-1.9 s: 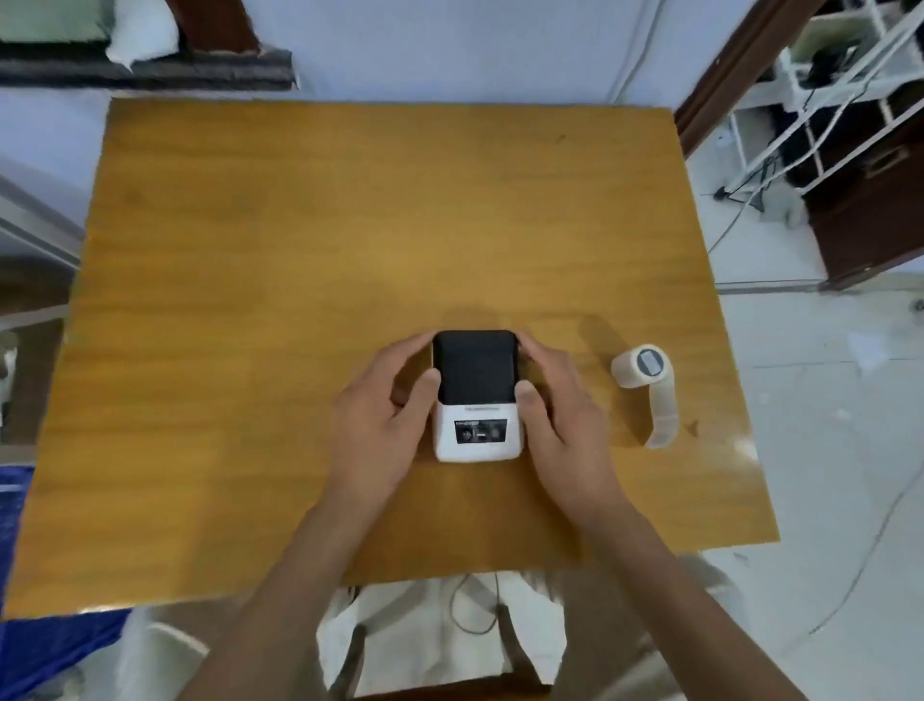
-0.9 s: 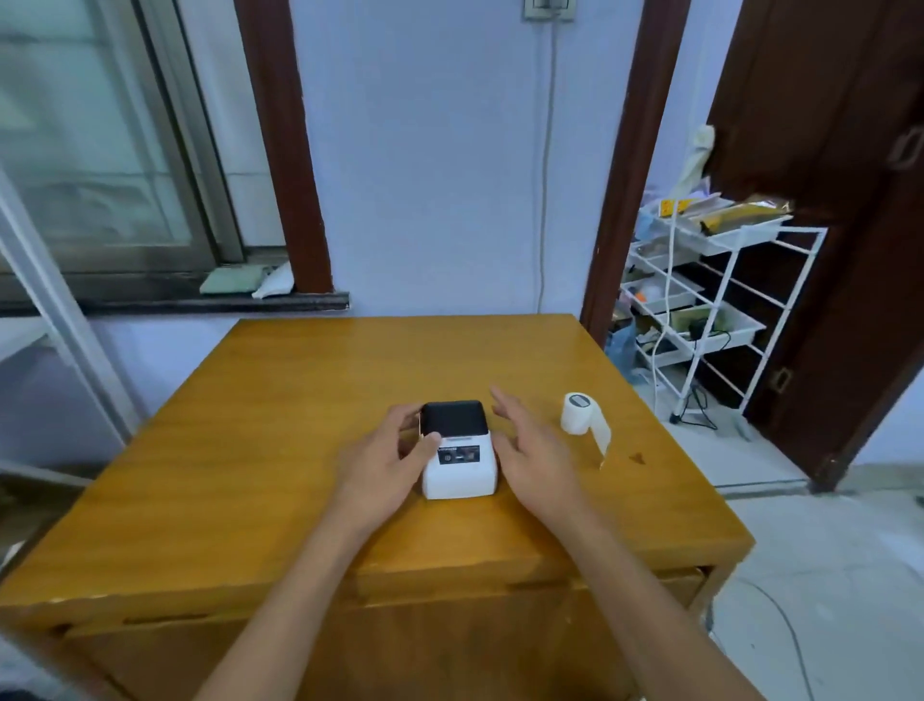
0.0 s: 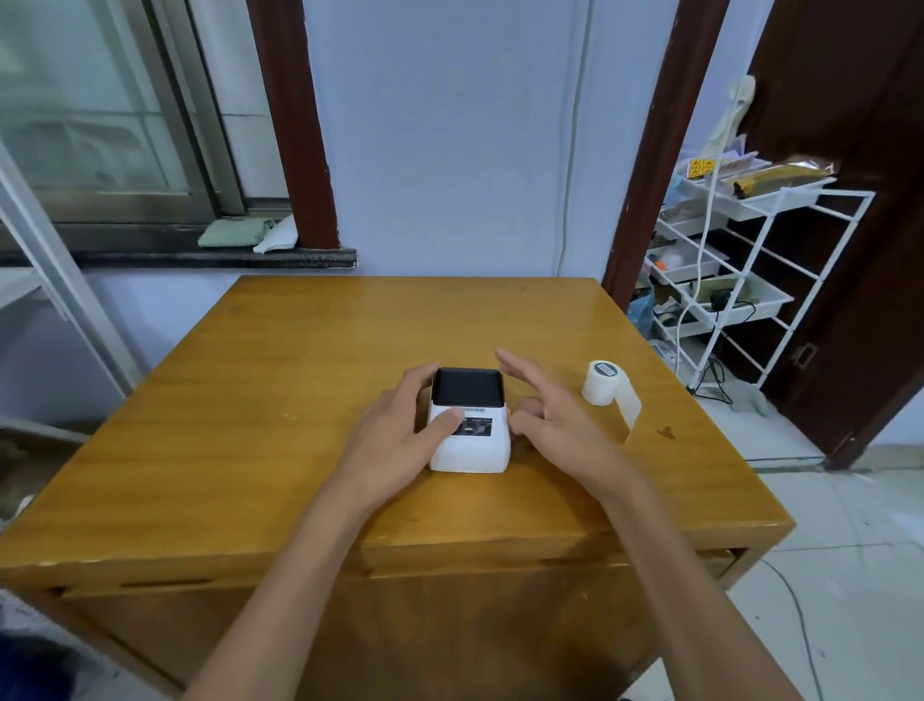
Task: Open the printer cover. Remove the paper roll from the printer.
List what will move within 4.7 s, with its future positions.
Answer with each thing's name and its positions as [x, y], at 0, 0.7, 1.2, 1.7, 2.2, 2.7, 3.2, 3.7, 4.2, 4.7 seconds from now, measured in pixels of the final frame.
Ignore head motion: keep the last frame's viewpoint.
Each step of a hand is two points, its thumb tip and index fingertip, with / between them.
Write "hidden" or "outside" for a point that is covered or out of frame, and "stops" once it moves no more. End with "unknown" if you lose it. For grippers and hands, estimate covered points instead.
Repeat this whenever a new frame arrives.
white label printer with black cover: [469, 419] [464, 418] [464, 418] [463, 417] [464, 415] [466, 412] [464, 409] [464, 400] stops
left hand: [458, 405]/[440, 360] [447, 405]/[431, 352] [446, 405]/[433, 351] [449, 406]/[434, 353] [457, 404]/[435, 350] [457, 408]/[430, 347] [459, 408]/[418, 330] [456, 407]/[432, 368] [456, 406]/[438, 373] [454, 405]/[442, 373]
right hand: [511, 413]/[499, 345] [504, 413]/[487, 354] [503, 420]/[487, 358] [500, 401]/[489, 352] [485, 395]/[483, 354] [490, 378]/[488, 350] [494, 348]/[484, 356] [488, 310]/[479, 351] [486, 308]/[479, 364] [493, 353]/[497, 362]

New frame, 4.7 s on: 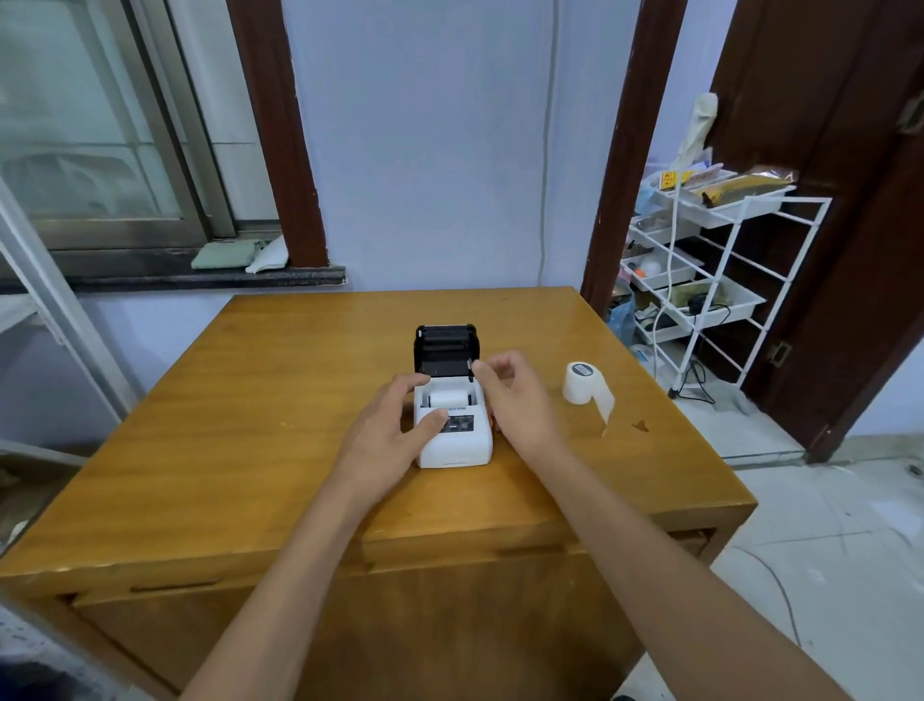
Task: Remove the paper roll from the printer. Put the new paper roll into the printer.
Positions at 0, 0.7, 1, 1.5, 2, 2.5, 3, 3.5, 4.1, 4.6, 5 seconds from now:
thin white paper roll: [449, 397] [446, 397] [445, 398] [449, 389] [470, 380] [498, 382] [544, 411] stops
thick white label roll with round sticker: [580, 382] [580, 382] [580, 382] [580, 382] [580, 382] [580, 382] [580, 382] [580, 382] [580, 382] [594, 362] [455, 418]
left hand: [442, 407]/[430, 378] [437, 407]/[435, 390] [439, 406]/[434, 389] [438, 406]/[435, 392] [438, 406]/[440, 393] [436, 408]/[441, 392] [435, 406]/[441, 391] [436, 406]/[441, 391] [437, 407]/[442, 392] [436, 406]/[440, 390] [400, 369]/[429, 386]
right hand: [477, 358]/[482, 367] [442, 395]/[449, 405] [445, 397]/[451, 405] [457, 386]/[451, 394] [471, 385]/[466, 386] [493, 388]/[507, 391] [543, 418]/[552, 426] [542, 421]/[558, 404] [564, 389]/[606, 345] [583, 372]/[599, 359] [451, 441]/[455, 400]

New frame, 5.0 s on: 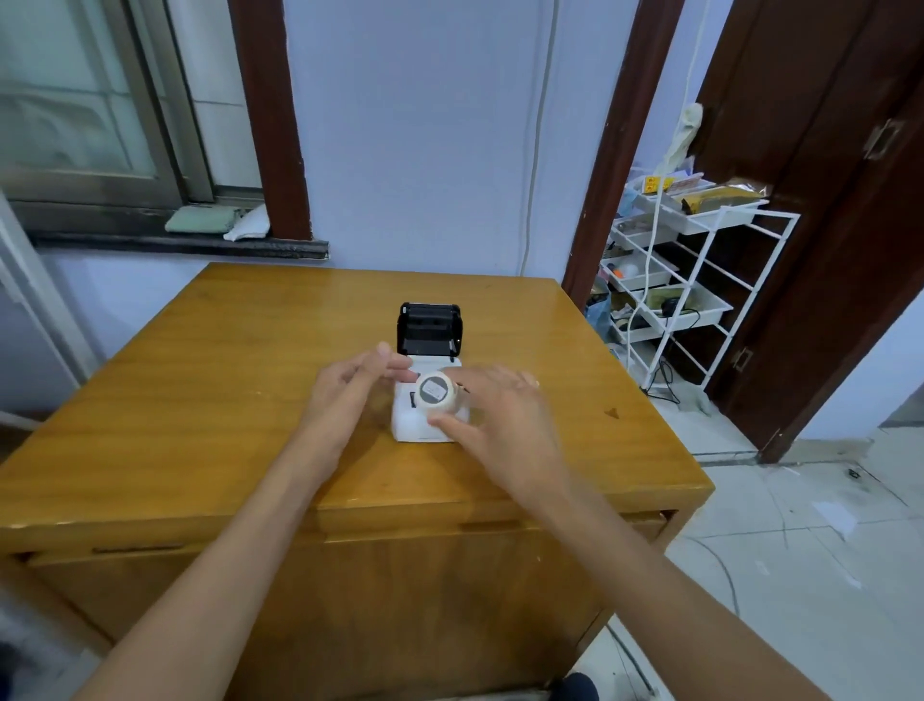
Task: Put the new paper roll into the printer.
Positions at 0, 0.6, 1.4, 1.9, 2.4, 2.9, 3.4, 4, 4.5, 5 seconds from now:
thick white label roll with round sticker: [436, 393] [408, 377] [388, 369] [405, 383] [420, 386] [403, 380] [419, 394] [448, 397] [421, 424] [410, 489]
left hand: [385, 341]/[412, 361] [420, 374]/[397, 335] [386, 358]/[379, 342] [411, 375]/[405, 368] [418, 375]/[411, 351] [401, 366]/[399, 355] [419, 382]/[418, 361] [393, 417]/[415, 427] [414, 419]/[415, 411] [410, 486]/[444, 466]
right hand: [431, 415]/[437, 377] [418, 397]/[422, 362] [415, 397]/[418, 407] [402, 407]/[410, 360] [408, 400]/[429, 369] [422, 391]/[420, 349] [407, 407]/[416, 370] [431, 402]/[460, 385] [392, 450]/[436, 383] [421, 518]/[405, 465]

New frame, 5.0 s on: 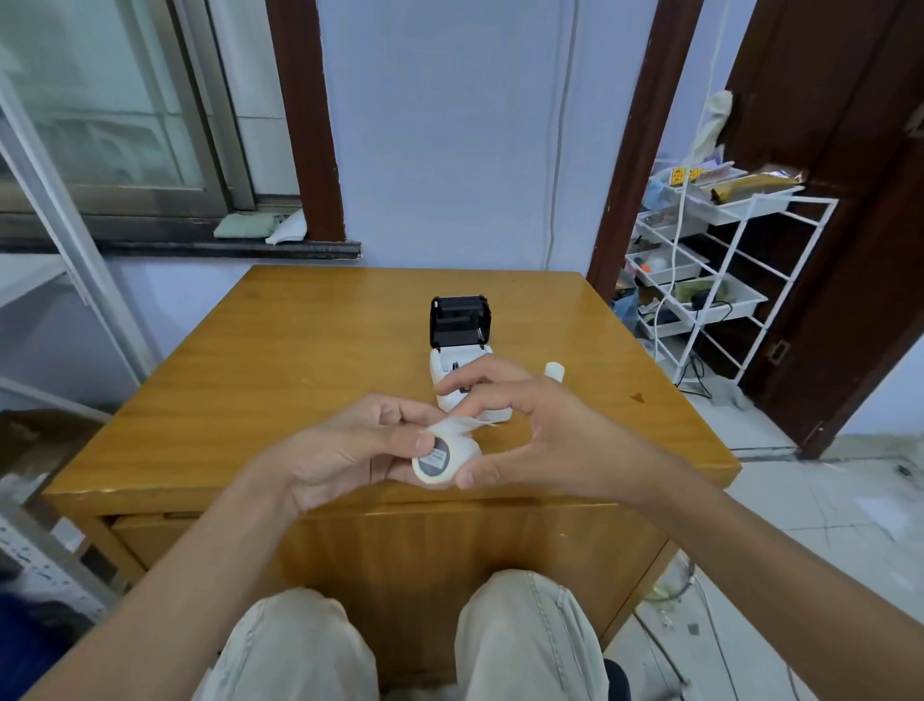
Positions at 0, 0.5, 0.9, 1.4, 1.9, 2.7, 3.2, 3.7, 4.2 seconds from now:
thick white label roll with round sticker: [445, 452] [443, 424] [490, 324] [470, 345] [465, 357] stops
left hand: [446, 445]/[474, 437] [436, 406]/[463, 366] [457, 363]/[458, 338] [460, 379]/[445, 370] [458, 382]/[443, 369] [460, 381]/[440, 354] [459, 379]/[438, 349] [458, 379]/[439, 348] [458, 378]/[449, 337]
right hand: [455, 480]/[439, 434] [454, 448]/[445, 405] [491, 338]/[490, 315] [479, 356]/[477, 341] [468, 360]/[463, 352] [460, 358]/[463, 349] [457, 353]/[458, 343] [464, 331]/[491, 351] [468, 364]/[462, 367]

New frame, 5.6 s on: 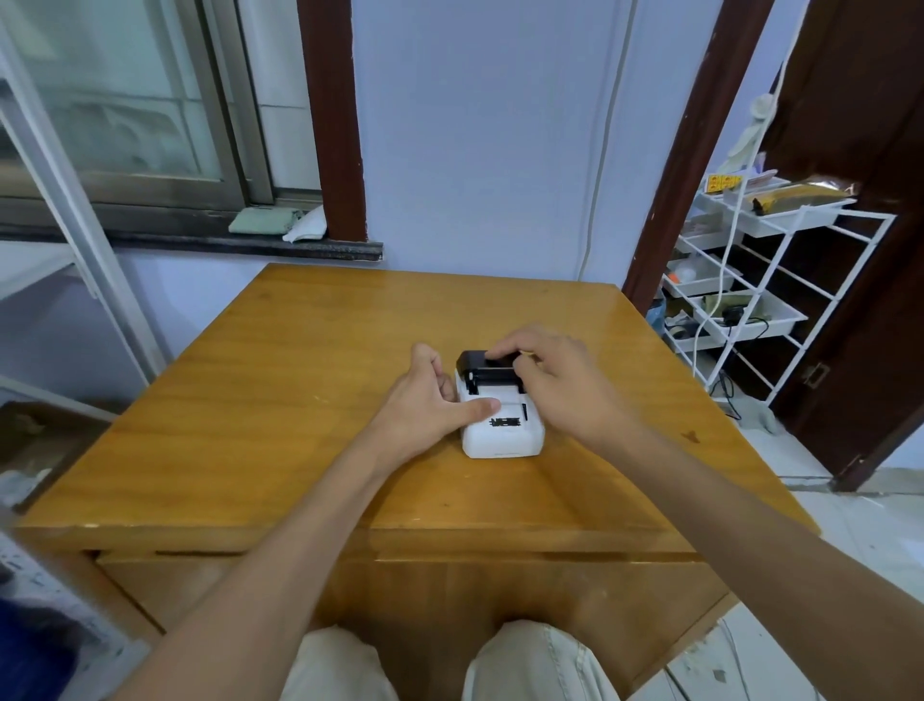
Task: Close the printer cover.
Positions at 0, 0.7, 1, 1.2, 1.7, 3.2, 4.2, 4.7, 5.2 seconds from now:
left hand: [499, 402]/[442, 378] [499, 403]/[444, 380] [497, 402]/[443, 380] [498, 403]/[443, 380] [491, 406]/[436, 403] [456, 375]/[452, 378] [488, 402]/[471, 338] [486, 407]/[473, 342] [491, 406]/[475, 345]
right hand: [524, 358]/[490, 357] [451, 316]/[474, 362] [454, 329]/[470, 367] [450, 329]/[468, 368] [457, 332]/[473, 371] [504, 422]/[486, 373] [516, 404]/[512, 363] stops

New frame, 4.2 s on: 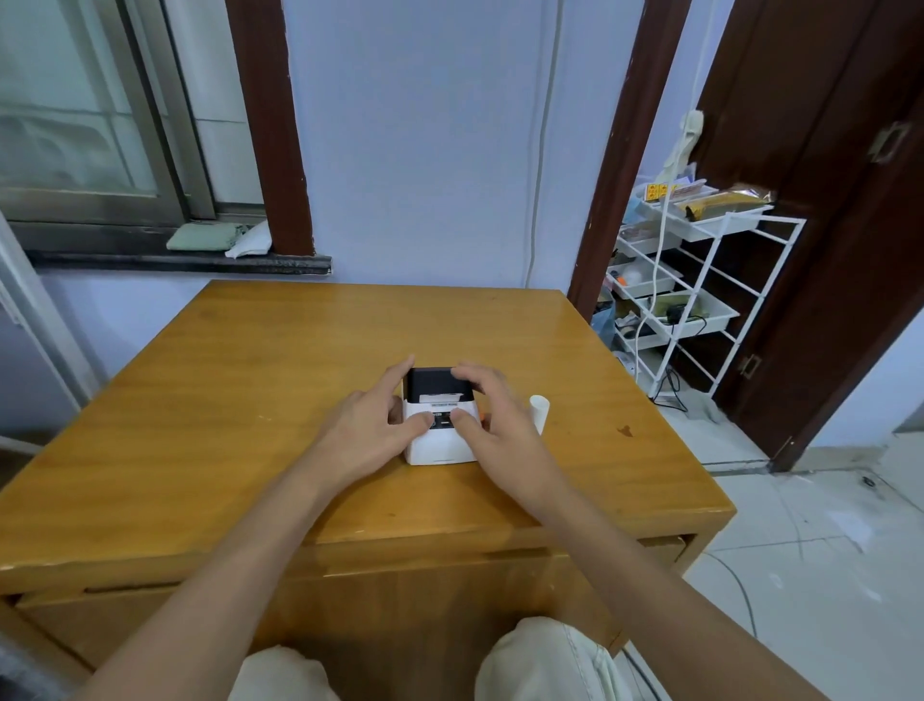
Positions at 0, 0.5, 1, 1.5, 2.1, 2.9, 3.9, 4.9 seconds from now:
left hand: [431, 411]/[414, 348] [431, 415]/[417, 352] [434, 414]/[420, 355] [435, 414]/[424, 356] [433, 413]/[423, 355] [435, 429]/[422, 357] [433, 432]/[422, 359] [428, 425]/[415, 363]
right hand: [458, 411]/[453, 372] [459, 414]/[453, 367] [458, 411]/[453, 369] [465, 411]/[454, 366] [465, 411]/[457, 367] [465, 412]/[458, 367] [467, 419]/[453, 350] [464, 420]/[478, 354]

